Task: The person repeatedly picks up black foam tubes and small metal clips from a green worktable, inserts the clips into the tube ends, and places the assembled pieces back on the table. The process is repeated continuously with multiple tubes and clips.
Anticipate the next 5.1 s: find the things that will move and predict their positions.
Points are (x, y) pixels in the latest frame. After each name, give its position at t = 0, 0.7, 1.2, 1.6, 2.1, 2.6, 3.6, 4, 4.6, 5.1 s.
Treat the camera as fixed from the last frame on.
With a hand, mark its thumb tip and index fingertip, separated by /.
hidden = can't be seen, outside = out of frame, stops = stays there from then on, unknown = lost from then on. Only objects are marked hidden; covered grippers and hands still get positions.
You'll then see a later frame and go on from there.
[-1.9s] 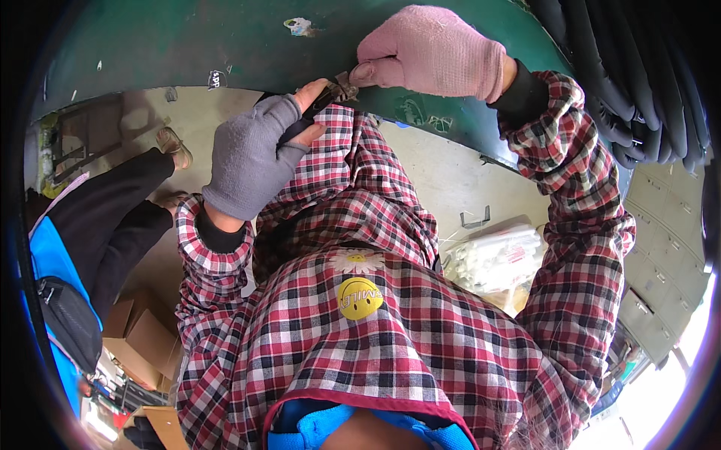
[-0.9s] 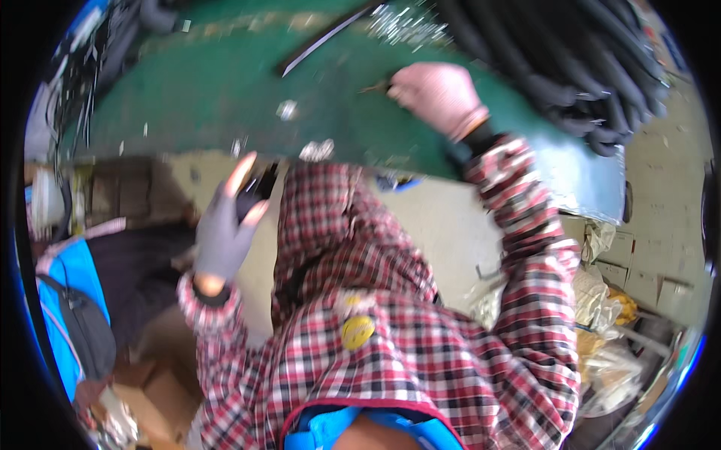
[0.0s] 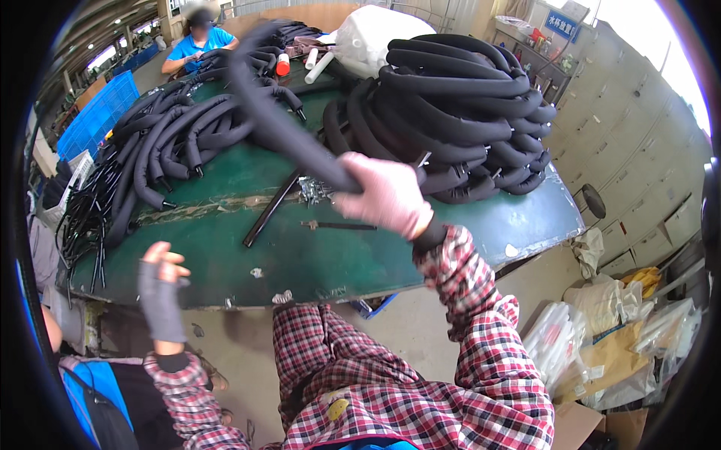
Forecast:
black foam-covered curved tube: (276, 124) (335, 113) (354, 133) (354, 133) (354, 133) (354, 133) (357, 117) (334, 153) stops
black foam-covered curved tube: (220, 107) (220, 107) (233, 107) (182, 72) (215, 376) (232, 342) (233, 337) (237, 336) (234, 332) (250, 351)
black foam-covered curved tube: (335, 129) (335, 129) (335, 129) (335, 129) (335, 129) (335, 129) (353, 121) (342, 132) (302, 137) (310, 170)
pile of small metal clips: (315, 189) (315, 189) (315, 189) (315, 189) (315, 189) (315, 189) (315, 189) (319, 183) (287, 197) (284, 201)
left hand: (161, 265)/(159, 247) (235, 271)/(235, 257) (235, 275)/(238, 269) (217, 270)/(209, 257) (228, 385)/(187, 364) (240, 354)/(214, 340) (239, 349)/(217, 336) (248, 348)/(222, 335) (248, 345)/(227, 331) (266, 366)/(239, 341)
right hand: (340, 201)/(346, 178) (328, 158)/(320, 132) (293, 107)/(309, 99) (280, 65)/(285, 51) (218, 349)/(202, 337) (357, 182)/(359, 176) (349, 168)/(357, 146) (328, 164)/(334, 153) (309, 174)/(302, 171) (237, 278)/(218, 300)

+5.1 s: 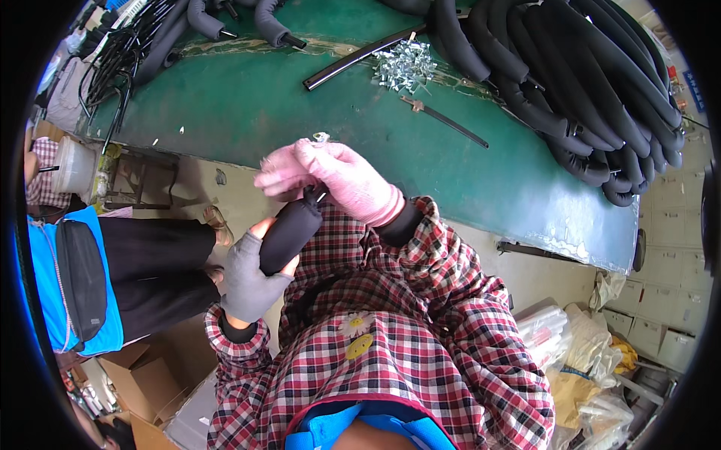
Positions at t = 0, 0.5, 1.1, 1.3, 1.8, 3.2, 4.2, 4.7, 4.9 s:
black foam-covered curved tube: (287, 234) (302, 211) (273, 209) (281, 216) (292, 219) (280, 227) (293, 221) stops
small metal clip: hidden hidden (355, 176) (305, 226) hidden (331, 197) hidden hidden hidden
left hand: (299, 255)/(278, 216) (308, 223)/(296, 190) (284, 219)/(269, 197) (291, 227)/(281, 201) (307, 225)/(290, 203) (297, 231)/(280, 207) (307, 224)/(289, 201) (308, 223)/(284, 206) (310, 220)/(287, 202)
right hand: (312, 138)/(270, 159) (353, 128)/(348, 123) (368, 172)/(365, 168) (314, 223)/(311, 223) (322, 206)/(291, 219) (357, 185)/(326, 193) (320, 221)/(299, 223) (322, 215)/(299, 212) (320, 214)/(303, 210)

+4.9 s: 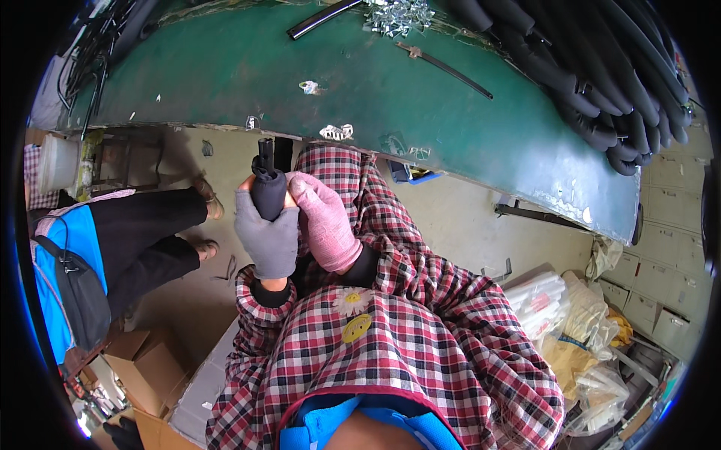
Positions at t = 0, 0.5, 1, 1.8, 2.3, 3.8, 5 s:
black foam-covered curved tube: (268, 192) (293, 199) (306, 202) (299, 166) (307, 181) (319, 194) (318, 193)
flat metal tool with black handle: (446, 69) (446, 69) (446, 69) (427, 65) (435, 112) (375, 140) (355, 148)
small metal clip: hidden (335, 144) (318, 154) (324, 124) (337, 145) (348, 158) hidden
left hand: (289, 190)/(262, 173) (318, 201)/(285, 174) (319, 202)/(293, 176) (310, 173)/(303, 132) (312, 190)/(313, 146) (320, 204)/(323, 154) (321, 198)/(324, 155)
right hand: (297, 182)/(280, 180) (355, 136)/(319, 132) (337, 140)/(308, 146) (432, 70)/(432, 61) (446, 119)/(439, 107) (377, 146)/(380, 143) (361, 149)/(367, 144)

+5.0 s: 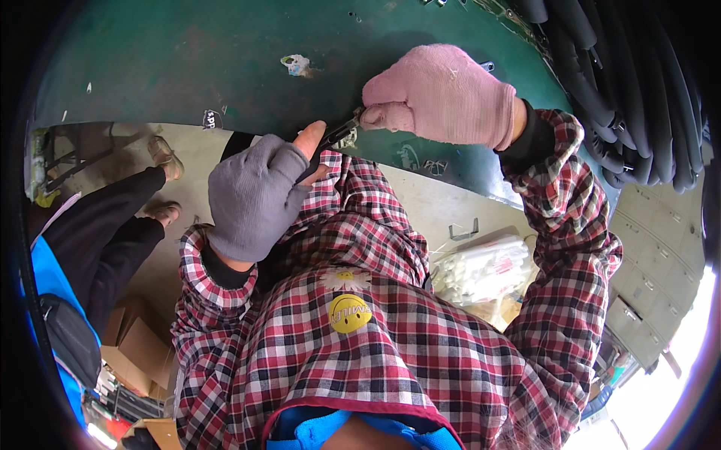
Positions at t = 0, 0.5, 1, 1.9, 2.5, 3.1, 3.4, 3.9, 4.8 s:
black foam-covered curved tube: (310, 163) (306, 149) (170, 236) (242, 160) (240, 169) (258, 164) (276, 170) (281, 170) (309, 167)
flat metal tool with black handle: (367, 116) (357, 116) (481, 64) stops
small metal clip: hidden hidden hidden hidden (393, 51) (293, 152) (311, 142) (347, 124) hidden
left hand: (311, 167)/(322, 118) (306, 157)/(315, 111) (147, 205)/(132, 178) (271, 168)/(259, 121) (269, 176)/(256, 147) (289, 162)/(268, 135) (297, 172)/(279, 138) (313, 176)/(280, 126) (324, 161)/(313, 133)
right hand: (370, 116)/(373, 109) (359, 113)/(367, 109) (388, 110)/(389, 101) (299, 225)/(288, 198) (407, 55)/(400, 53) (315, 135)/(280, 154) (313, 143)/(281, 157) (346, 120)/(337, 105) (343, 120)/(305, 121)

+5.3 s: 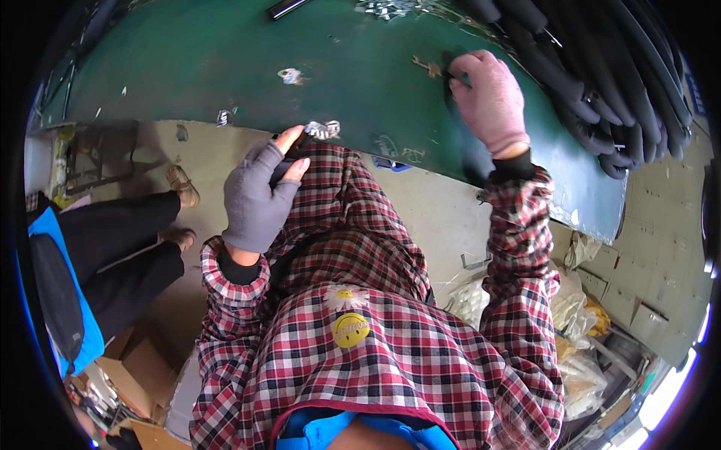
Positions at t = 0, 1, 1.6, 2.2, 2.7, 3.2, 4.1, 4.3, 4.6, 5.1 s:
black foam-covered curved tube: (286, 163) (294, 161) (294, 169) (300, 175) (297, 173) (267, 168) hidden outside outside outside
flat metal tool with black handle: (453, 78) (444, 116) (354, 136) (357, 140) (345, 139) (407, 92) (482, 46) stops
small metal clip: hidden (322, 127) (323, 140) (328, 142) hidden hidden hidden hidden hidden hidden
left hand: (305, 164)/(300, 128) (311, 157)/(311, 122) (314, 168)/(312, 136) (317, 173)/(316, 139) (314, 168)/(317, 136) (279, 165)/(280, 139) (126, 52)/(132, 18) (244, 2)/outside outside unknown
right hand: (457, 81)/(456, 73) (444, 117)/(448, 109) (359, 136)/(360, 129) (354, 136)/(362, 132) (344, 137)/(350, 126) (401, 103)/(407, 99) (493, 20)/outside outside outside outside

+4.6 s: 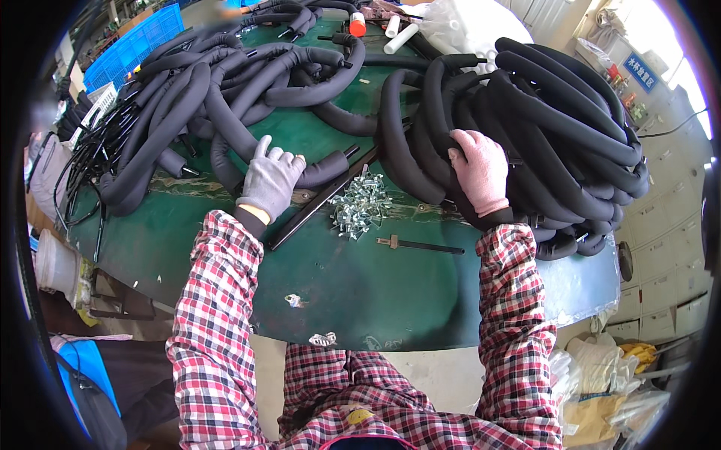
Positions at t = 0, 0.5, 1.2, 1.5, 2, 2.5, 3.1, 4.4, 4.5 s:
black foam-covered curved tube: (435, 107) (465, 157) (465, 157) (465, 157) (465, 157) (465, 157) (465, 157) hidden hidden
black foam-covered curved tube: (246, 142) (184, 158) (273, 434) (298, 393) (270, 362) (277, 371) (284, 367) (285, 373) (288, 374)
left hand: (286, 179)/(297, 161) (154, 237)/(136, 178) (269, 437)/(248, 418) (309, 397)/(294, 376) (283, 361)/(263, 340) (289, 371)/(269, 352) (296, 368)/(277, 348) (301, 367)/(283, 349) (303, 368)/(285, 350)
right hand: (451, 152)/(455, 135) (433, 205)/(410, 155) (260, 412)/(272, 404) (323, 337)/(325, 328) (379, 231)/(372, 228) (406, 214)/(401, 206) (380, 267)/(382, 255) (308, 356)/(283, 352) (307, 358)/(284, 352)

